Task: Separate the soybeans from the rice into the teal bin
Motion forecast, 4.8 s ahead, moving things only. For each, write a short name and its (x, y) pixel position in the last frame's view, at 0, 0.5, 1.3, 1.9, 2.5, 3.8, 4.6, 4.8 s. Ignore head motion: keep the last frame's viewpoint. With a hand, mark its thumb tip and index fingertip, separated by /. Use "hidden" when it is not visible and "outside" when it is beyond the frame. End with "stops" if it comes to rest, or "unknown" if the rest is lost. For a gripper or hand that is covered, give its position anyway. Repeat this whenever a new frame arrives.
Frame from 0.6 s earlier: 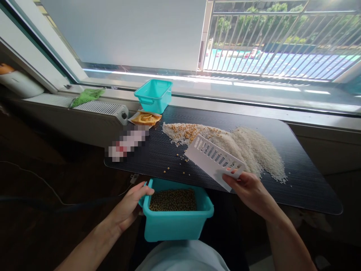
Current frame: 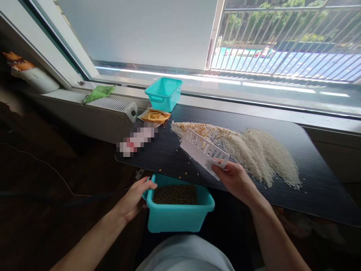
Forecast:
teal plastic bin with soybeans: (179, 203) (164, 196) (186, 210) (160, 204) (187, 212) (190, 212) (169, 201) (163, 201)
white slotted plastic scraper: (204, 153) (171, 160) (236, 158) (167, 189) (234, 168) (220, 153) (185, 161) (180, 188)
left hand: (159, 184)/(154, 183) (144, 180)/(141, 179) (165, 188)/(162, 185) (143, 186)/(144, 178) (168, 192)/(164, 187) (170, 191)/(165, 187) (152, 185)/(148, 181) (146, 184)/(144, 180)
right hand: (212, 166)/(211, 172) (186, 168)/(182, 176) (240, 174)/(235, 176) (196, 191)/(182, 190) (242, 188)/(237, 189) (231, 170)/(226, 171) (197, 175)/(195, 184) (200, 193)/(191, 200)

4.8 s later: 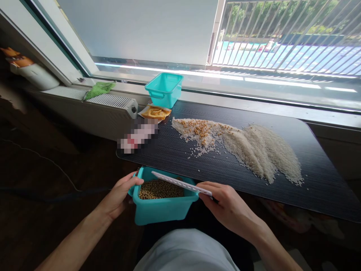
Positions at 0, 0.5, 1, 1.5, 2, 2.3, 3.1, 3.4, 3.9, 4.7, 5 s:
teal plastic bin with soybeans: (164, 197) (190, 208) (199, 212) (199, 212) (200, 212) (192, 206) (184, 202) (175, 198) (186, 204) stops
white slotted plastic scraper: (182, 184) (238, 152) (226, 140) (246, 154) (243, 156) (230, 159) (196, 169) (196, 172) (244, 157) (223, 150) (221, 151)
left hand: (147, 180)/(146, 176) (170, 187)/(165, 185) (178, 190)/(173, 186) (179, 189)/(174, 186) (179, 188)/(172, 187) (172, 186)/(166, 184) (165, 183)/(159, 181) (156, 182)/(152, 178) (166, 185)/(160, 183) stops
right hand: (202, 189)/(192, 196) (248, 167)/(241, 166) (236, 153)/(234, 158) (256, 169)/(249, 169) (254, 174)/(248, 175) (243, 174)/(235, 174) (213, 181)/(205, 185) (212, 185)/(201, 188) (250, 174)/(245, 175) (234, 164)/(230, 168) (233, 165)/(228, 168)

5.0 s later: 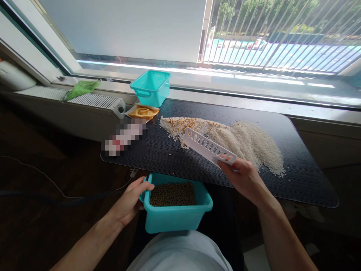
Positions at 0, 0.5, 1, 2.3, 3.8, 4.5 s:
teal plastic bin with soybeans: (176, 203) (171, 199) (164, 196) (152, 198) (186, 208) (183, 205)
white slotted plastic scraper: (209, 148) (208, 147) (205, 159) (184, 157) (221, 139) (221, 144)
left hand: (155, 185)/(148, 184) (151, 182)/(144, 182) (143, 180)/(139, 179) (131, 185)/(132, 177) (165, 188)/(158, 186) (161, 186)/(155, 184)
right hand: (219, 162)/(216, 165) (218, 162)/(216, 167) (216, 173)/(212, 177) (193, 171)/(193, 180) (227, 155)/(223, 157) (229, 160)/(226, 164)

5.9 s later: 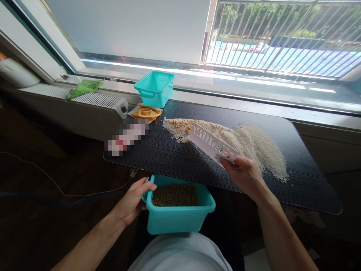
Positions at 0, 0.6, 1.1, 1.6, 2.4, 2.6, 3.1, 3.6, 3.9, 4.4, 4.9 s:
teal plastic bin with soybeans: (179, 204) (176, 203) (159, 196) (163, 199) (180, 215) (181, 217) (184, 212) (181, 208) (181, 207) stops
white slotted plastic scraper: (212, 145) (205, 150) (172, 157) (186, 157) (222, 147) (224, 143) (217, 137) (215, 142) (215, 145) (213, 146) (216, 154)
left hand: (158, 186)/(152, 184) (155, 185)/(149, 184) (139, 181)/(137, 178) (142, 186)/(142, 179) (155, 198)/(157, 187) (157, 198)/(159, 187) (164, 192)/(166, 185) (161, 189)/(157, 185) (160, 187)/(157, 184) (160, 187)/(156, 185) (158, 186)/(153, 185)
right hand: (222, 159)/(222, 167) (217, 161)/(213, 164) (187, 166)/(182, 172) (198, 170)/(194, 177) (227, 162)/(225, 163) (229, 159)/(225, 160) (224, 150)/(220, 155) (223, 154)/(224, 163) (226, 157)/(225, 165) (224, 157)/(220, 161) (226, 163)/(219, 163)

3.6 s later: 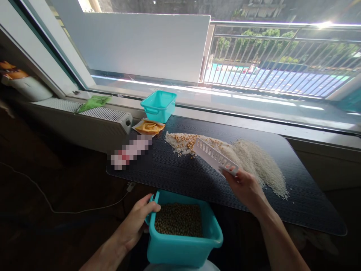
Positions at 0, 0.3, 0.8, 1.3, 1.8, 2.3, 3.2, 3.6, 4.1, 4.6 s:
teal plastic bin with soybeans: (182, 228) (182, 227) (181, 226) (181, 224) (175, 219) (167, 215) (170, 217) (169, 216) (170, 217) (173, 220)
white slotted plastic scraper: (215, 157) (215, 160) (213, 161) (216, 170) (214, 171) (181, 175) (202, 158) (201, 161) (193, 201) (225, 162)
left hand: (162, 206)/(157, 202) (161, 204)/(157, 200) (161, 204)/(156, 201) (159, 203)/(154, 201) (154, 199)/(149, 198) (145, 196)/(143, 194) (149, 198)/(144, 197) (149, 198)/(143, 197) (150, 199)/(144, 199) (152, 200)/(147, 199)
right hand: (223, 170)/(224, 179) (226, 173)/(225, 181) (224, 173)/(220, 176) (226, 179)/(220, 179) (225, 184)/(218, 182) (195, 182)/(185, 182) (213, 169)/(212, 177) (212, 172)/(207, 176) (208, 201)/(198, 201) (229, 178)/(226, 180)

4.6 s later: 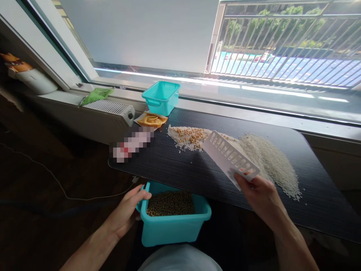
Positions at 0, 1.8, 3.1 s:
white slotted plastic scraper: (230, 158) (221, 156) (219, 160)
right hand: (235, 174)/(231, 176) (227, 172)/(226, 177) (226, 176)/(224, 180)

